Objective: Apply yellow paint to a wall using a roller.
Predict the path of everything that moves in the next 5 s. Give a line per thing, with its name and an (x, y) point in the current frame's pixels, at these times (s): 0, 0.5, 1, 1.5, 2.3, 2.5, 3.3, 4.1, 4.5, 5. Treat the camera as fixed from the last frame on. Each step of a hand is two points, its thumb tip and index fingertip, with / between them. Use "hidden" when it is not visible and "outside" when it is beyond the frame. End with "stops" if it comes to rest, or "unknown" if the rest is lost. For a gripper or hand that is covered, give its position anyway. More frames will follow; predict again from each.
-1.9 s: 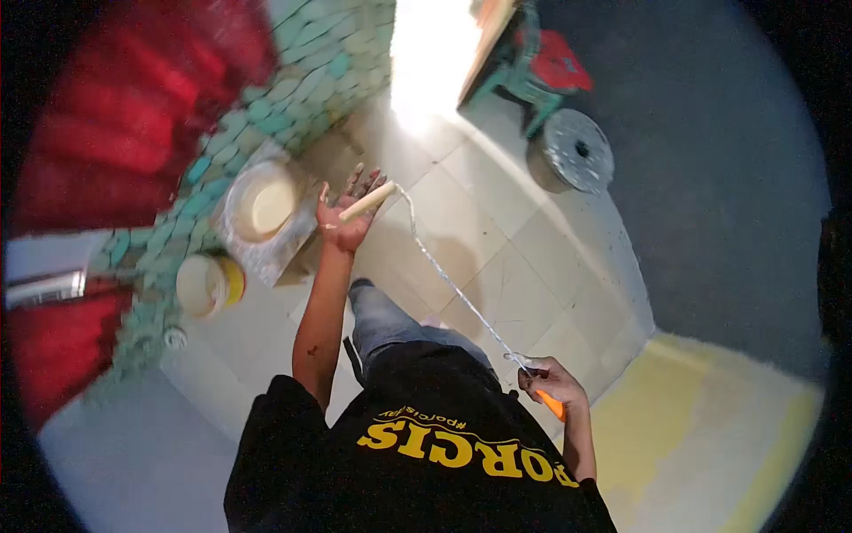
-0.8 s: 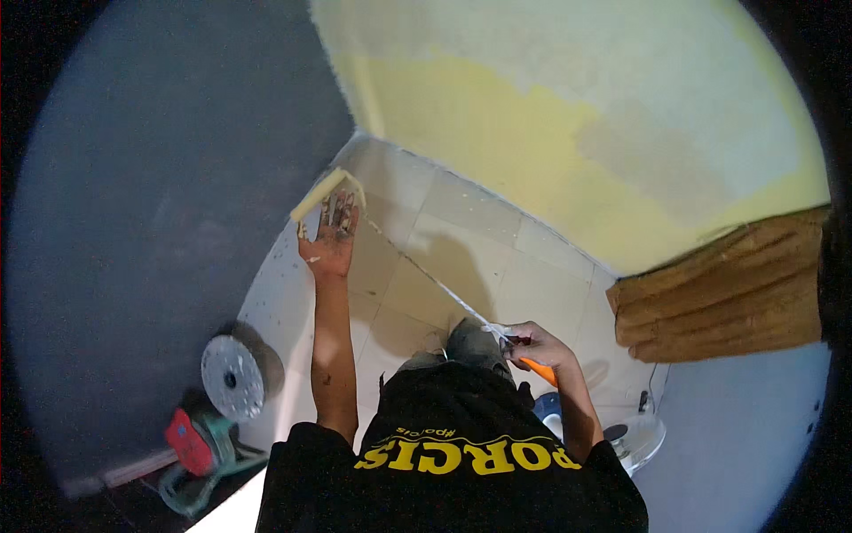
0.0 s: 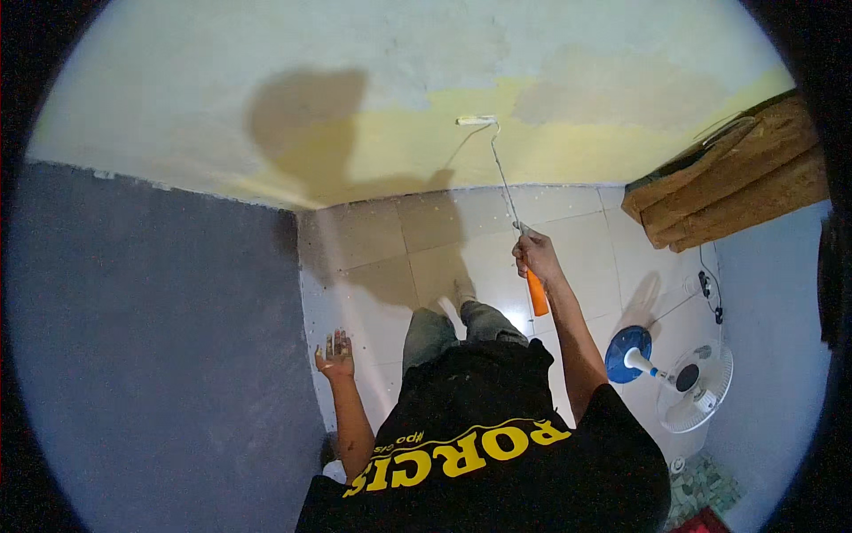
paint roller with orange handle: (513, 209) (506, 206) (495, 203) (507, 195) (505, 178) (506, 171) (506, 159) (509, 146) (520, 146) (528, 145)
left hand: (312, 345)/(326, 333) (329, 323)/(341, 320) (331, 316)/(343, 315) (326, 316)/(339, 317) (339, 282)/(350, 283) (341, 289)/(353, 291) (344, 301)/(354, 304) (345, 281)/(353, 288) (346, 281)/(353, 288) (351, 275)/(356, 280)
right hand: (516, 236)/(514, 246) (504, 228)/(501, 216) (488, 215)/(483, 216) (508, 218)/(501, 206) (505, 202)/(503, 215) (503, 201)/(498, 210) (507, 185)/(500, 195) (510, 169)/(508, 163) (524, 165)/(519, 160) (530, 162)/(521, 159)

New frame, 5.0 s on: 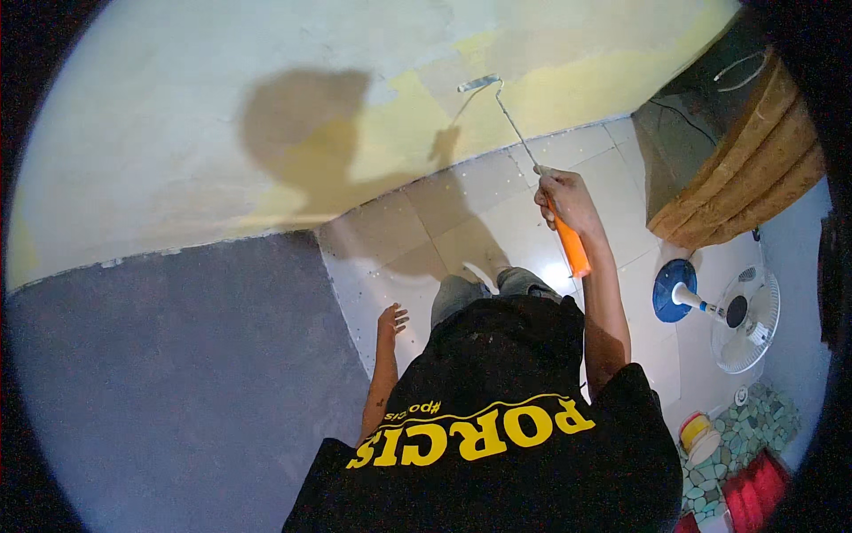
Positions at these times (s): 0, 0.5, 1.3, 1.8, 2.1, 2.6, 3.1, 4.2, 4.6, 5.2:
paint roller with orange handle: (534, 160) (550, 155) (547, 156) (539, 160) (544, 156) (546, 158) (550, 156) (548, 166) (550, 167) (542, 165)
left hand: (391, 304)/(397, 304) (379, 287)/(388, 286) (394, 287)/(394, 285) (395, 293)/(397, 292) (396, 299)/(399, 297) (395, 299)/(399, 297) (402, 303)/(405, 302) (411, 300)/(411, 300) (414, 308)/(416, 309) (408, 301)/(413, 304)
right hand: (540, 182)/(529, 175) (561, 174)/(550, 178) (554, 185)/(557, 200) (549, 188)/(537, 183) (553, 188)/(543, 188) (562, 188)/(563, 203) (562, 189)/(563, 205) (549, 191)/(550, 204) (560, 200)/(561, 215) (549, 190)/(553, 206)

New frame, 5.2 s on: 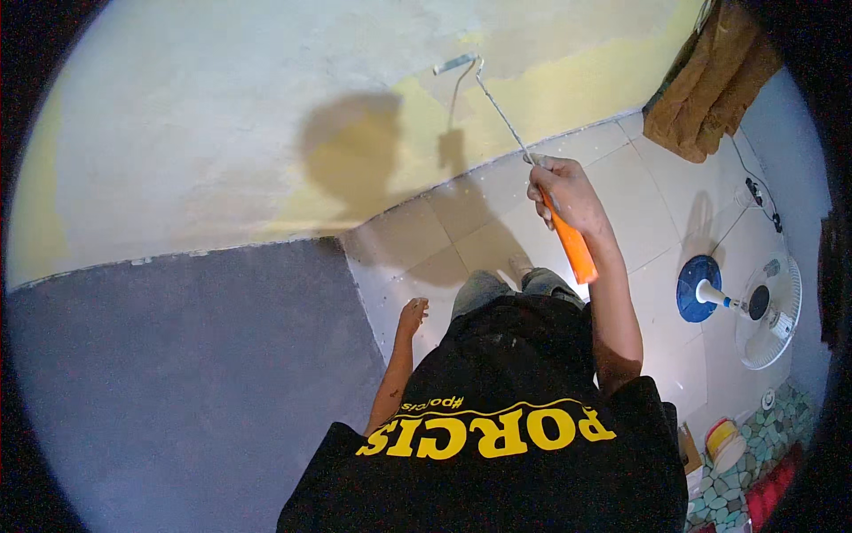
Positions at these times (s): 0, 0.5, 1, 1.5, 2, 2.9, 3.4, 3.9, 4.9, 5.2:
paint roller with orange handle: (523, 149) (561, 137) (564, 131) (570, 131) (570, 129) (562, 129) (558, 135) (530, 144) (507, 146) (507, 153)
left hand: (423, 300)/(428, 303) (419, 301)/(421, 306) (421, 288)/(423, 291) (418, 292)/(420, 297) (427, 291)/(429, 290) (434, 298)/(437, 303) (426, 282)/(434, 282) (413, 292)/(420, 292) (411, 299)/(416, 299) (412, 302)/(418, 304)
right hand: (532, 173)/(538, 188) (570, 164)/(576, 181) (573, 159)/(582, 176) (582, 155)/(593, 177) (587, 154)/(590, 170) (580, 147)/(582, 162) (574, 160)/(577, 176) (538, 161)/(541, 171) (506, 159)/(513, 171) (511, 177)/(506, 183)

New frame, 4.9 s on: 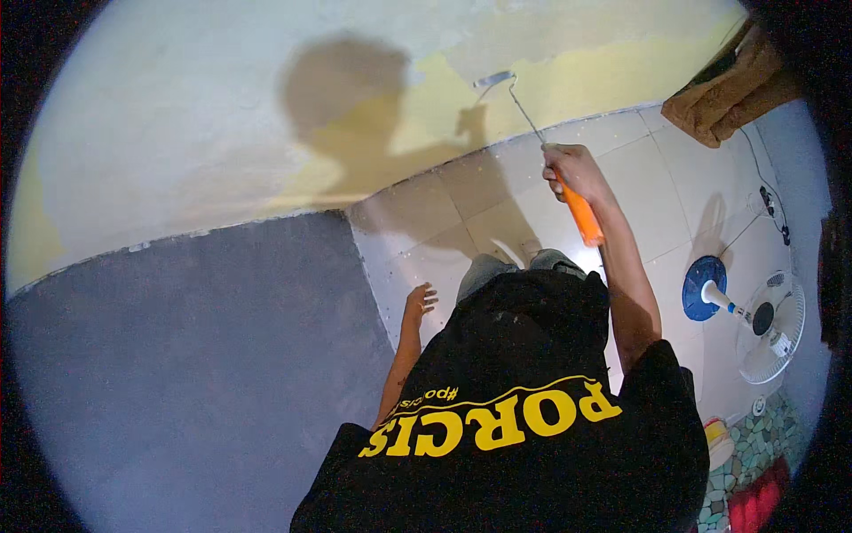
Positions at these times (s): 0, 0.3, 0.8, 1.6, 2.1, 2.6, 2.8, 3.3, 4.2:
paint roller with orange handle: (543, 141) (544, 150) (539, 154) (520, 153) (506, 155) (492, 162) (490, 168) (497, 169) (488, 172)
left hand: (423, 283)/(427, 282) (423, 285)/(428, 287) (422, 277)/(428, 276) (426, 291)/(431, 291) (420, 311)/(425, 312) (446, 243)/(434, 224) (487, 179)/(460, 141) (495, 114)/(485, 125) (472, 108)/(474, 113)
right hand: (540, 154)/(547, 169) (547, 178)/(540, 182) (544, 188)/(534, 182) (515, 165)/(520, 172) (504, 164)/(507, 172) (488, 191)/(495, 176) (488, 212)/(492, 185) (500, 211)/(499, 184) (489, 222)/(482, 208)

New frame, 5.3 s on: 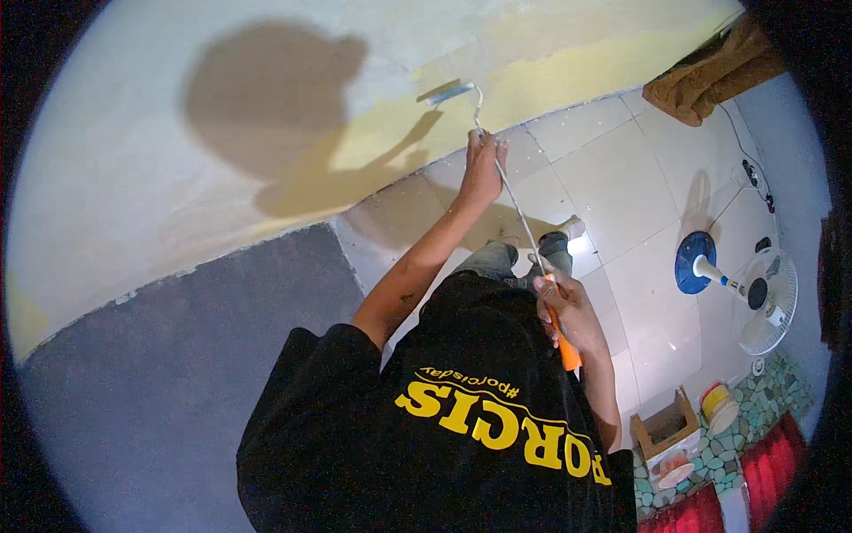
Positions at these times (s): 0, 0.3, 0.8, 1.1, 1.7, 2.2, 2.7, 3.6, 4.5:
paint roller with orange handle: (522, 219) (552, 182) (555, 177) (547, 185) (554, 178) (535, 187) (526, 195) (556, 190) (555, 180)
left hand: (501, 144)/(493, 143) (533, 115)/(521, 117) (526, 104)/(520, 110) (522, 108)/(516, 111) (535, 100)/(531, 103) (516, 99)/(513, 104) (505, 101)/(502, 104) (545, 96)/(529, 99) (548, 113)/(534, 111)
right hand: (535, 281)/(533, 290) (564, 241)/(558, 236) (564, 248)/(562, 235) (553, 258)/(556, 246) (561, 248)/(561, 234) (538, 276)/(543, 267) (529, 300)/(534, 269) (556, 281)/(557, 276) (552, 234)/(555, 211)

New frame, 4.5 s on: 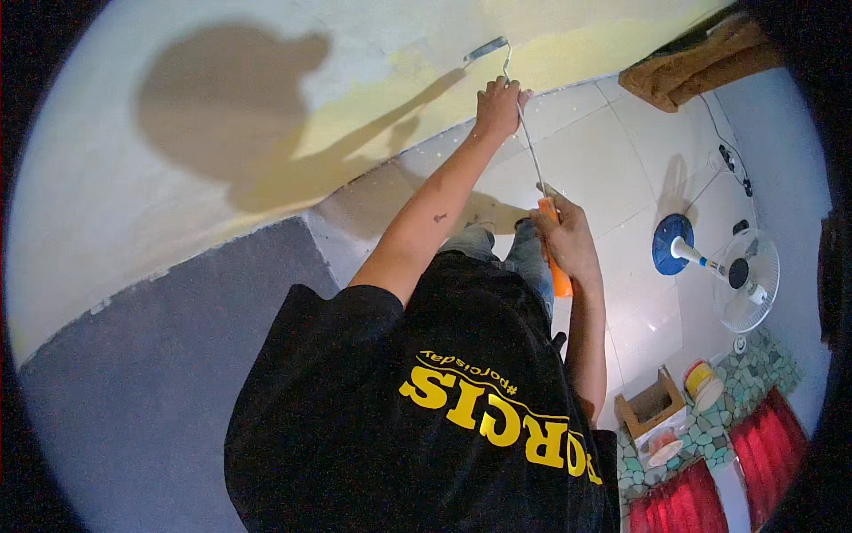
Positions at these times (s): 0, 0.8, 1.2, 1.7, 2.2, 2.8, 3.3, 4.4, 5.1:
paint roller with orange handle: (535, 163) (508, 179) (513, 181) (517, 182) (498, 193) (476, 192) (480, 190) (467, 193) (503, 196)
left hand: (527, 96)/(512, 95) (484, 104)/(465, 104) (486, 97)/(468, 97) (492, 94)/(471, 97) (481, 119)/(461, 117) (451, 112)/(435, 116) (451, 109)/(435, 114) (428, 105)/(424, 117) (472, 114)/(463, 119)
right hand: (536, 216)/(537, 193) (522, 248)/(522, 246) (523, 276)/(520, 250) (528, 262)/(523, 239) (515, 272)/(509, 233) (492, 272)/(484, 252) (508, 287)/(497, 258) (484, 272)/(487, 262) (526, 295)/(520, 268)

